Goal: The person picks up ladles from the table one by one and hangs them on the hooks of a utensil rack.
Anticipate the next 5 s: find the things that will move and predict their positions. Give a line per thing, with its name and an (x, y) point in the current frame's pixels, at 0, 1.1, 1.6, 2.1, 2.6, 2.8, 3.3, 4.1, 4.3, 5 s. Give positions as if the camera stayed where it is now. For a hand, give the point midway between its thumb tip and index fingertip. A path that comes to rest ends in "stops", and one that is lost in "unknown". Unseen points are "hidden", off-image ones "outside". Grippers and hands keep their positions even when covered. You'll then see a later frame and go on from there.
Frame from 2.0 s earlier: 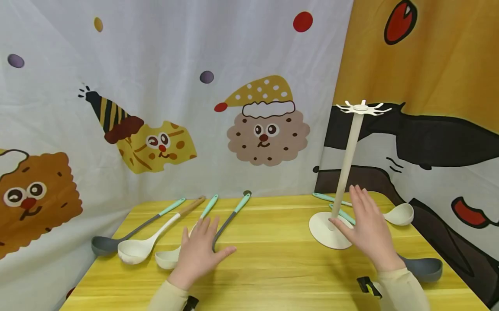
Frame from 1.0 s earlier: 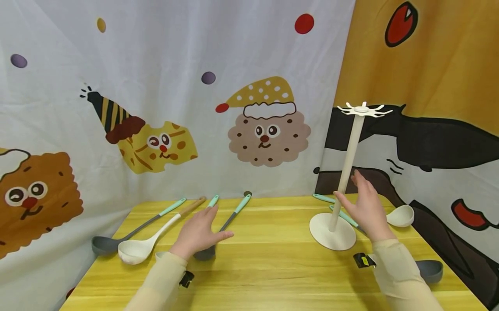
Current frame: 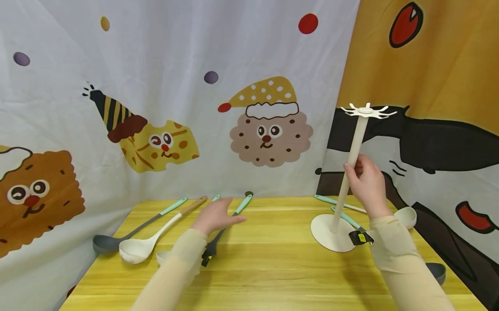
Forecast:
white utensil rack: (348, 178) (343, 179) (319, 177) (297, 178) (280, 179) (275, 181) (269, 184) stops
left hand: (241, 209) (241, 209) (241, 209) (241, 211) (241, 213) (241, 214) (240, 216) (239, 220) (237, 220) (234, 221)
right hand: (352, 162) (347, 162) (321, 161) (298, 162) (280, 164) (274, 166) (267, 168) stops

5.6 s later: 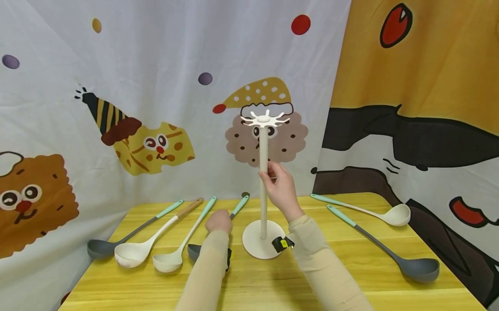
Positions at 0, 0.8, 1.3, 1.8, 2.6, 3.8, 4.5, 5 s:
gray spoon with mint handle: (224, 225) (227, 216) (232, 210) (234, 206) (238, 197) (237, 171) (240, 169) (245, 171)
left hand: (228, 222) (232, 215) (236, 212) (237, 208) (241, 198) (241, 175) (244, 173) (248, 176)

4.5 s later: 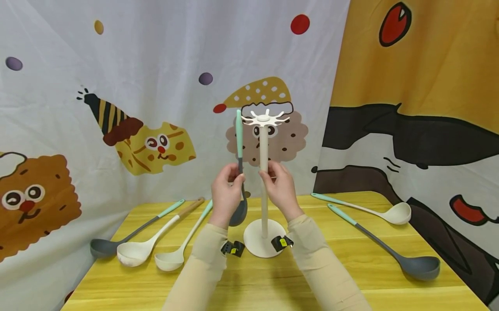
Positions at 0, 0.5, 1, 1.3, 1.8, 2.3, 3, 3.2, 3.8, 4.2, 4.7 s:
gray spoon with mint handle: (240, 168) (245, 171) (248, 171) (248, 171) (253, 170) stops
left hand: (244, 172) (249, 175) (251, 176) (252, 176) (253, 177) (245, 179) (235, 184) (234, 186) (229, 194) (225, 199) (221, 203)

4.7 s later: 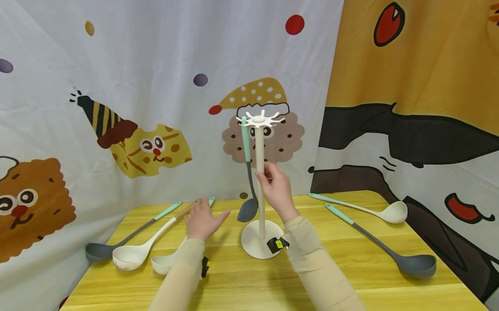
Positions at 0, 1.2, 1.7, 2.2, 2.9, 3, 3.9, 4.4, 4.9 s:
left hand: (218, 204) (208, 215) (205, 220) (204, 224) (202, 226) (200, 226) stops

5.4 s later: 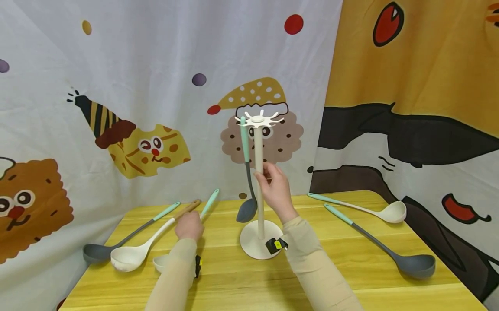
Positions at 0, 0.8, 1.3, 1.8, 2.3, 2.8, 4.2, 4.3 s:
white ladle with mint handle: (192, 231) (198, 224) (204, 219) (208, 214) (210, 213) (212, 211) (215, 198) (215, 198)
left hand: (198, 223) (206, 217) (209, 214) (212, 209) (214, 207) (216, 206) (218, 196) (218, 196)

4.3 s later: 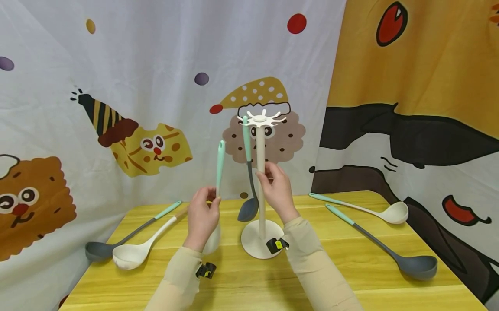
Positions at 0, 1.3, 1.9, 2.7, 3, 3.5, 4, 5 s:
white ladle with mint handle: (217, 197) (230, 191) (233, 188) (236, 184) (237, 184) (239, 184) (241, 184) (247, 183)
left hand: (220, 195) (233, 191) unknown

